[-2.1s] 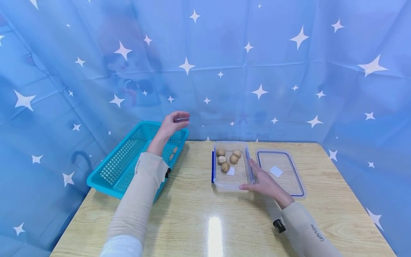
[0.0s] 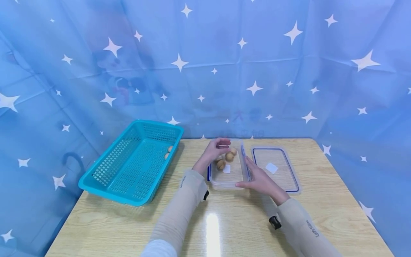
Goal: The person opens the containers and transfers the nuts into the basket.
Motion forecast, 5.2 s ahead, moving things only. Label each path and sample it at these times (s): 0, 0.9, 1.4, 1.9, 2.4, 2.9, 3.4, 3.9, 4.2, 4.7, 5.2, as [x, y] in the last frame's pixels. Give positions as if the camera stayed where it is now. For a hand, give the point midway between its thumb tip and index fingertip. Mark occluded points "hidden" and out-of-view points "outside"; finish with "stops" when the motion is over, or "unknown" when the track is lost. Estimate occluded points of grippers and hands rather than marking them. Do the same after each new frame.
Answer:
brown walnut: [229, 157] [236, 160] [238, 166] [238, 165] [238, 159] [238, 153] [230, 142] [218, 129] [209, 121] [186, 113] [164, 118]
left hand: [235, 144] [245, 155] [247, 164] [247, 165] [247, 158] [246, 151] [238, 140] [225, 126] [215, 118] [192, 110] [168, 116]

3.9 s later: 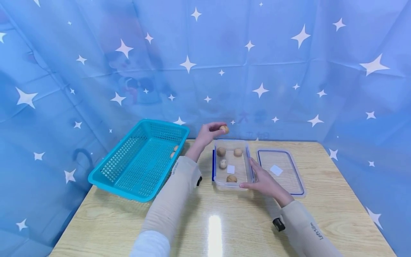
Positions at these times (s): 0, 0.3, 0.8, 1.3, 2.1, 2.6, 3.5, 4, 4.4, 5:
brown walnut: [224, 129] [215, 121] [193, 113] [171, 118] [162, 134] [165, 143] [168, 153] stops
left hand: [231, 127] [221, 119] [199, 110] [176, 115] [166, 132] [169, 141] [172, 151] [174, 150] [177, 148] [178, 129]

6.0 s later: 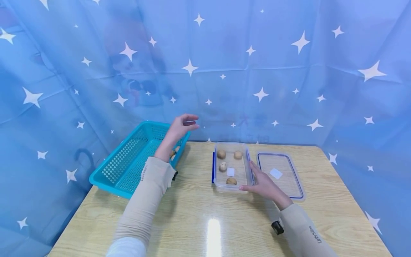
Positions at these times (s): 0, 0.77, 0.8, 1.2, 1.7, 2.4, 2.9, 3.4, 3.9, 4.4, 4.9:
brown walnut: [232, 181] [232, 181] [232, 181] [232, 181] [232, 181] [243, 181] [243, 180] [244, 181] [244, 177] [240, 161] [221, 134]
left hand: [204, 121] [224, 135] [224, 136] [231, 146] [245, 165] [251, 182] [251, 182] [251, 182] [251, 177] [246, 160] [226, 133]

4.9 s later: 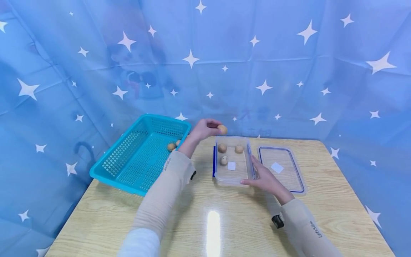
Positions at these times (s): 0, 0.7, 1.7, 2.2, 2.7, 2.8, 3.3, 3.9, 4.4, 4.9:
brown walnut: [222, 129] [175, 120] [166, 149] [169, 151] stops
left hand: [227, 128] [180, 118] [169, 144] [171, 148] [168, 142] [168, 140] [173, 127] [187, 115] [200, 114] [211, 119]

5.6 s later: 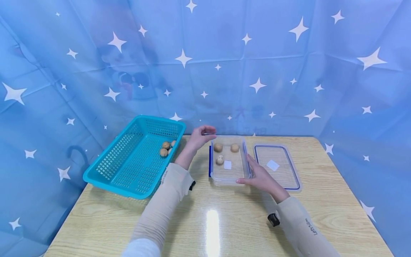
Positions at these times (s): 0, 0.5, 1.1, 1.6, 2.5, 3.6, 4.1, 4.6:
pale walnut: [220, 160] [220, 160] [229, 161] [237, 163] [240, 164] [239, 150] [229, 134] [205, 119]
left hand: [221, 132] [231, 140] [238, 154] [244, 161] [246, 164] [245, 149] [235, 134] [211, 119]

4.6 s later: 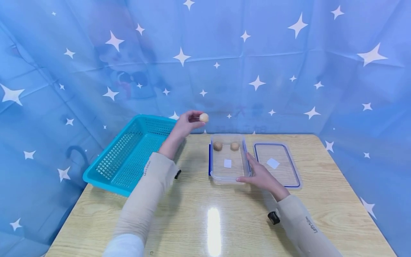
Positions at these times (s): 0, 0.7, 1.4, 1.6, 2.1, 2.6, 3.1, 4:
pale walnut: [204, 118] [162, 119] [155, 140] [155, 144] [159, 147] stops
left hand: [210, 118] [167, 118] [159, 139] [159, 144] [162, 146] [163, 143] [165, 130] [184, 115]

